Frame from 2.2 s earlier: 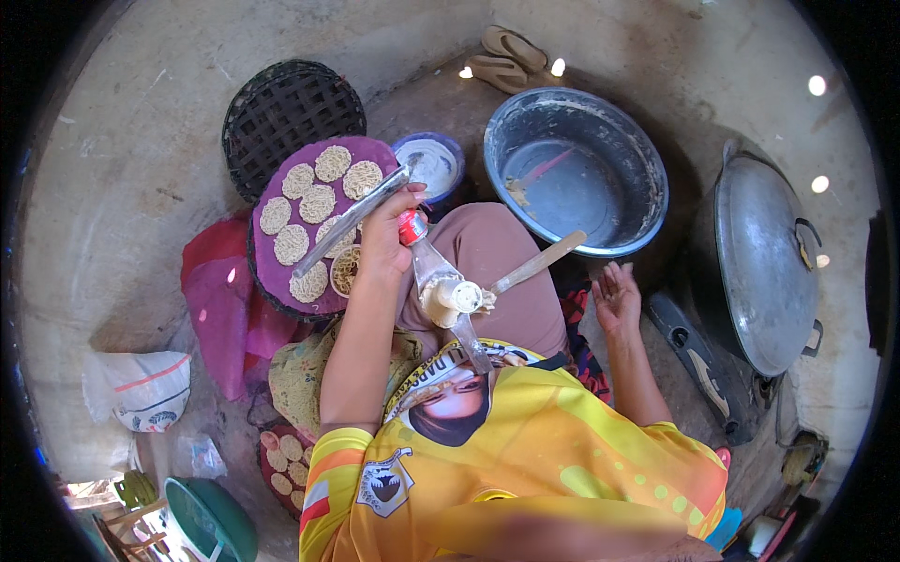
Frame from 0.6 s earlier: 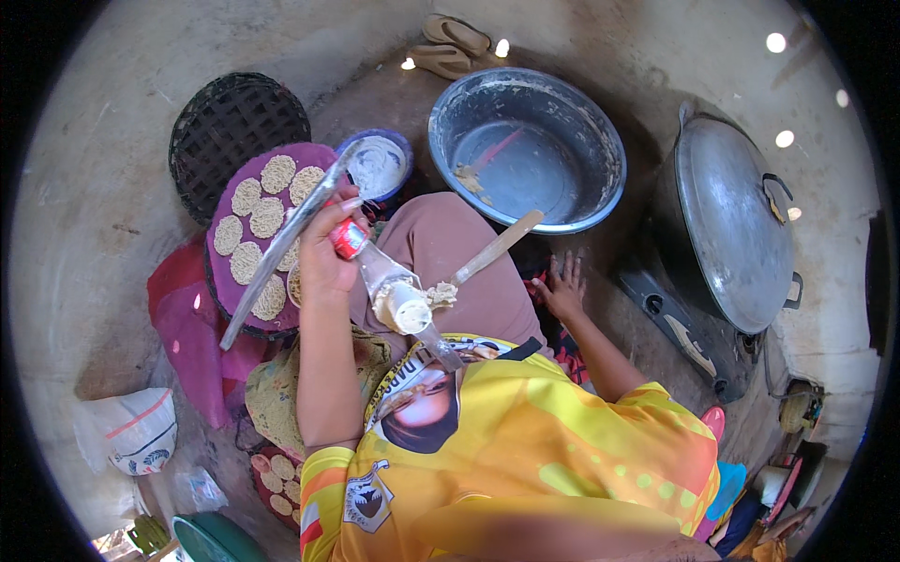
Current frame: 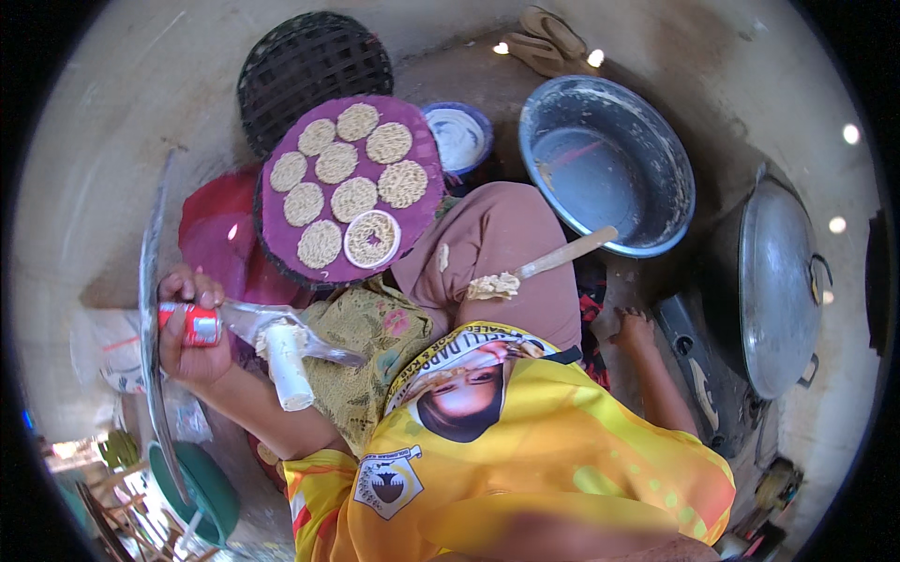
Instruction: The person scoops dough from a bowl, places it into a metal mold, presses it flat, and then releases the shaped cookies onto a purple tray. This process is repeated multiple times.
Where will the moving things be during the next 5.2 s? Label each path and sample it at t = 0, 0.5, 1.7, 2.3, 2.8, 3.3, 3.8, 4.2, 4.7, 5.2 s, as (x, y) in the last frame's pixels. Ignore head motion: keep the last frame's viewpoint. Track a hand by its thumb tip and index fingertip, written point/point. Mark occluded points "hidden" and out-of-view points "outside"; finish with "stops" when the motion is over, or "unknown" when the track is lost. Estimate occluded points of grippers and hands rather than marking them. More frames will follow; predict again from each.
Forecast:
metal dough press with red barrel: (166, 323) (218, 382) (238, 372) (271, 344) (331, 263) (291, 238) (325, 223) (332, 220) (310, 238) (285, 222)
wooden plunger with white piston: (285, 351) (291, 389) (305, 385) (327, 384) (335, 351) (342, 325) (328, 315) (334, 313) (342, 316) (332, 317)
wooden spatula: (546, 261) (546, 261) (546, 261) (536, 267) (427, 229) (339, 217) (383, 205) (367, 217) (359, 177) (439, 240)
left hand: (176, 324)/(180, 277) (272, 364)/(220, 335) (286, 349)/(255, 321) (257, 335)/(246, 306) (287, 231)/(303, 210) (315, 226)/(304, 198) (310, 212)/(306, 193) (312, 209)/(314, 192) (289, 192)/(308, 177) (300, 216)/(297, 182)
right hand: (609, 328)/(613, 315) (456, 258)/(454, 240) (505, 303)/(498, 277) (554, 274)/(569, 251) (476, 255)/(450, 230) (426, 233)/(384, 210) (461, 190)/(418, 172) (442, 212)/(406, 190) (404, 174)/(426, 187) (482, 224)/(506, 233)

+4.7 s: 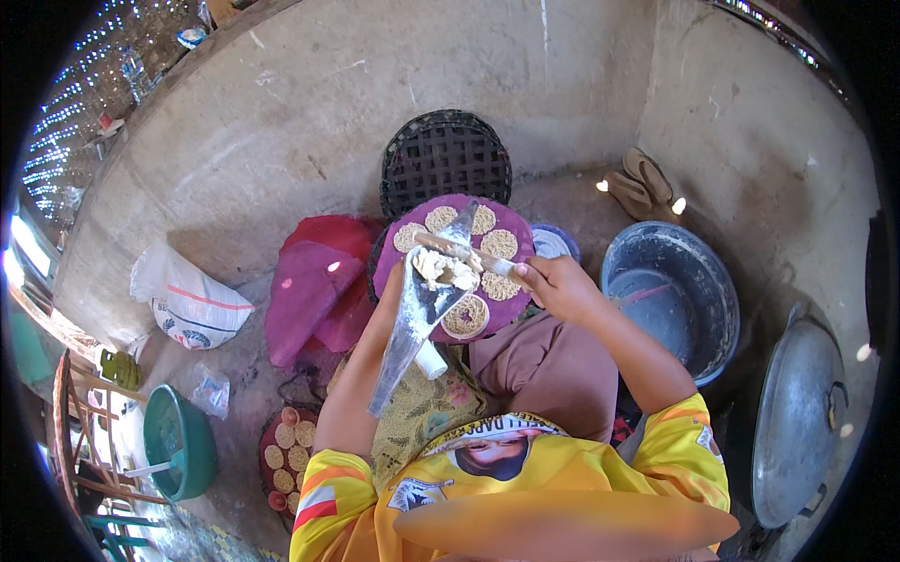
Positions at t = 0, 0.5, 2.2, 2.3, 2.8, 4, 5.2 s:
metal dough press with red barrel: (427, 292) (417, 272) (486, 292) (509, 271) (489, 301) (472, 266) (368, 307)
wooden plunger with white piston: (429, 360) (424, 356) (530, 314) (559, 286) (520, 278) (505, 243) (386, 300)
wooden spatula: (485, 261) (523, 328) (558, 374) stops
white ring mold: (465, 315) (465, 315) (465, 315) (465, 315) (465, 315) (465, 315) (495, 303)
left hand: (426, 252)/(442, 247) (431, 272)/(435, 247) (487, 309)/(478, 281) (493, 305)/(488, 290) (514, 318)/(555, 322) (474, 287)/(508, 321) (359, 299)/(379, 299)
right hand: (516, 270)/(526, 286) (558, 325)/(573, 339) (502, 265)/(479, 223) (541, 215)/(510, 189) (475, 235)/(475, 244) (480, 176)/(476, 198) (489, 332)/(506, 268)

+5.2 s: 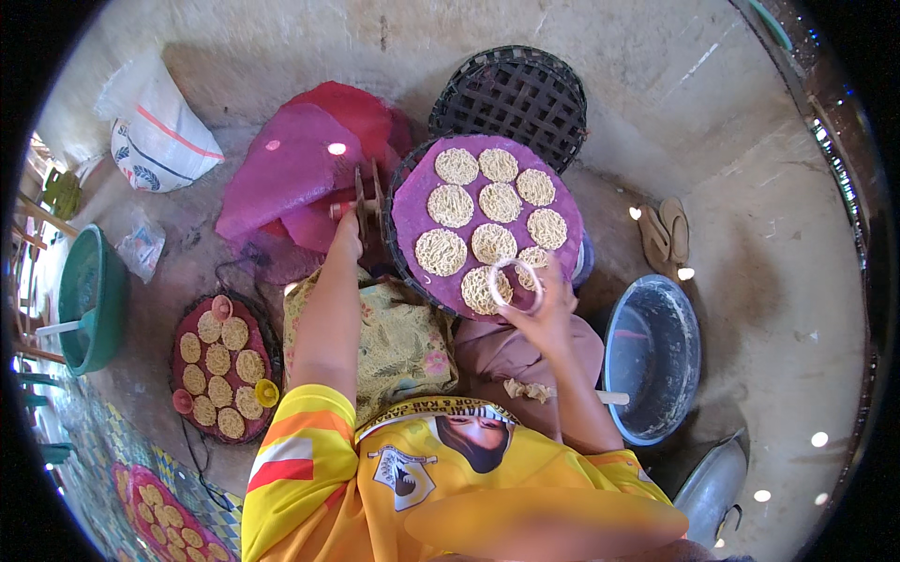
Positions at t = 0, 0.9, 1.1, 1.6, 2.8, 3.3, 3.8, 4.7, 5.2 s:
white ring mold: (516, 285) (554, 367) stops
purple-lined tray of cookies: (485, 225) (494, 222) (498, 224) (499, 219) (221, 371) (224, 369) (226, 369) (218, 368) (218, 368)
left hand: (351, 197)/(372, 206) (414, 195)/(403, 191) (414, 193)/(406, 194) (404, 192)/(398, 186) (198, 428)/(192, 438) (202, 426)/(197, 436) (200, 428)/(197, 436) (405, 172)/(406, 155) (403, 177)/(403, 174)
right hand: (502, 316)/(550, 259) (588, 248)/(583, 243) (591, 249)/(586, 245) (594, 242)/(586, 237) (224, 292)/(257, 303) (223, 293)/(252, 299) (237, 284)/(257, 299) (605, 346)/(609, 324) (617, 334)/(620, 316)

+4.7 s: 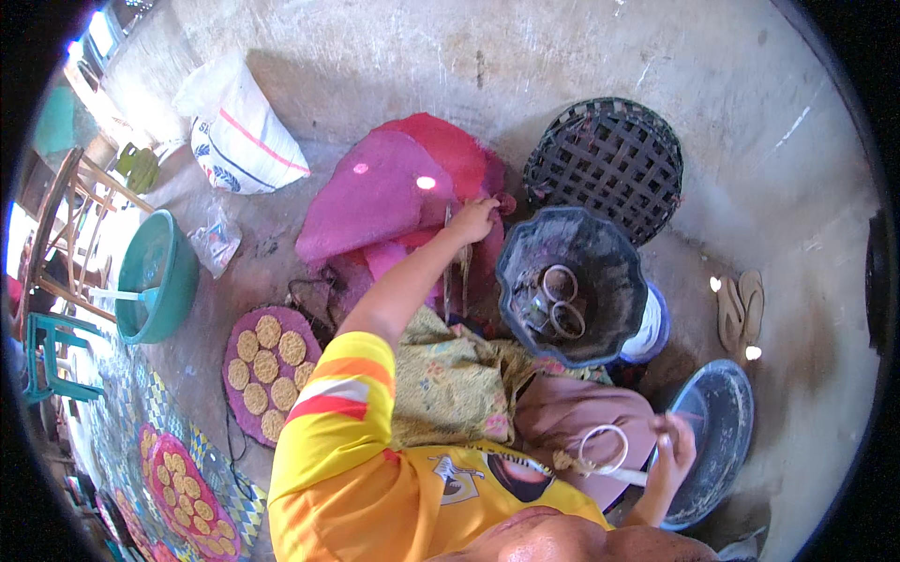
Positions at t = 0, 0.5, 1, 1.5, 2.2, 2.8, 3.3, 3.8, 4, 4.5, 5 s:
small blue cup: hidden (505, 233) (512, 224) (479, 202) (359, 272) (250, 347) (315, 397) (298, 395) (250, 411) (237, 390) (250, 310)
left hand: (495, 218)/(497, 201) (492, 221)/(493, 217) (514, 234)/(503, 208) (484, 221)/(474, 189) (518, 226)/(514, 200) (276, 347)/(250, 340) (335, 407)/(304, 388) (322, 400)/(288, 386) (268, 405)/(239, 406) (254, 381)/(225, 387) (268, 307)/(241, 304)
right hand: (659, 438)/(669, 416) (675, 423)/(681, 404) (661, 412)/(670, 391) (649, 413)/(659, 396) (649, 410)/(659, 389) (643, 397)/(648, 370) (620, 398)/(625, 368) (635, 398)/(641, 367) (632, 396)/(637, 364) (618, 400)/(623, 367) (612, 412)/(621, 378)

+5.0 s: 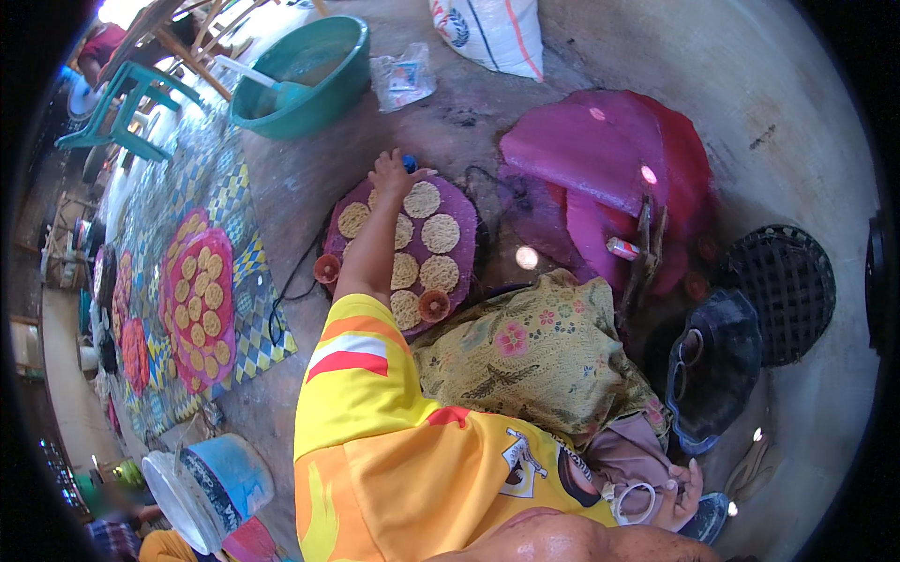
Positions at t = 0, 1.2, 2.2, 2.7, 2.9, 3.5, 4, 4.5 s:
white ring mold: (636, 503) (636, 503) (636, 503) (636, 503) (635, 502) (629, 500) (621, 489) (670, 473)
black woven tray: (778, 292) (777, 288) (734, 347) (697, 370) stops
round purple mat: (588, 152) (593, 140) (679, 92) (730, 336) (714, 346) (713, 363) stops
left hand: (428, 174)/(398, 152) (570, 79)/(574, 75) (699, 38)/(719, 38) (686, 415)/(696, 421) (671, 413)/(688, 422) (669, 438)/(684, 439) (683, 278)/(689, 264) (623, 249)/(622, 238)
right hand: (673, 484)/(695, 462) (799, 333)/(813, 321) (726, 428)/(738, 423) (609, 482)/(630, 469) (618, 508)/(638, 500) (627, 519)/(641, 516) (634, 501)/(641, 503) (687, 473)/(692, 471)

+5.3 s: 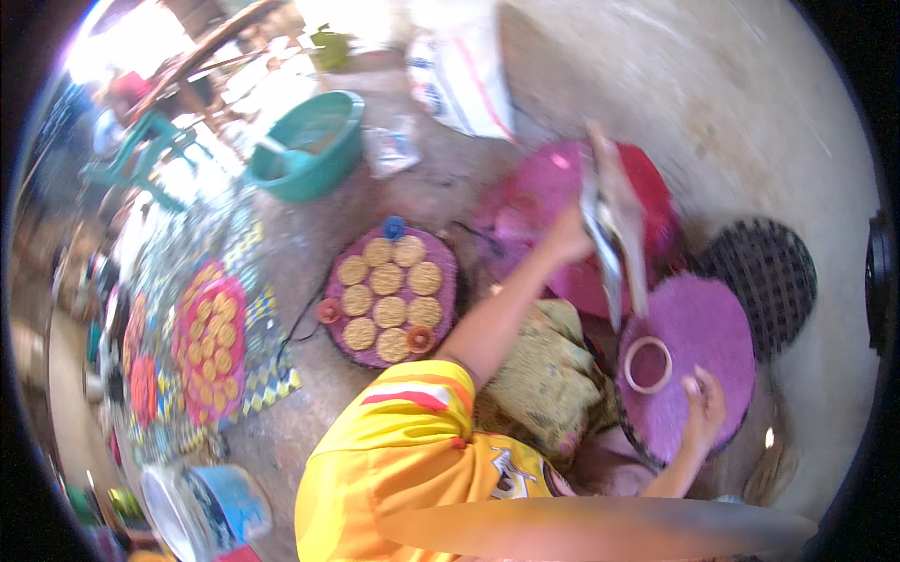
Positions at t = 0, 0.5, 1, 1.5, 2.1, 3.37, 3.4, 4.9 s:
metal dough press with red barrel: (598, 236) (679, 440) (732, 451) (672, 393) (661, 381) (681, 370) (678, 368) (705, 414)
wooden plunger with white piston: (626, 225) (676, 483) (742, 492) (702, 397) (687, 373) (701, 367) (699, 362) (724, 415)
left hand: (611, 235)/(607, 221) (662, 428)/(689, 415) (689, 435)/(691, 501) (679, 426)/(683, 458) (673, 409)/(679, 432) (679, 412)/(660, 446) (678, 410)/(659, 442) (678, 453)/(643, 487)
right hand: (691, 383)/(700, 368) (756, 445)/(789, 391) (832, 426)/(834, 375) (714, 311)/(713, 318) (678, 290)/(683, 301) (736, 314)/(706, 313) (725, 325)/(699, 320) (627, 392)/(694, 353)

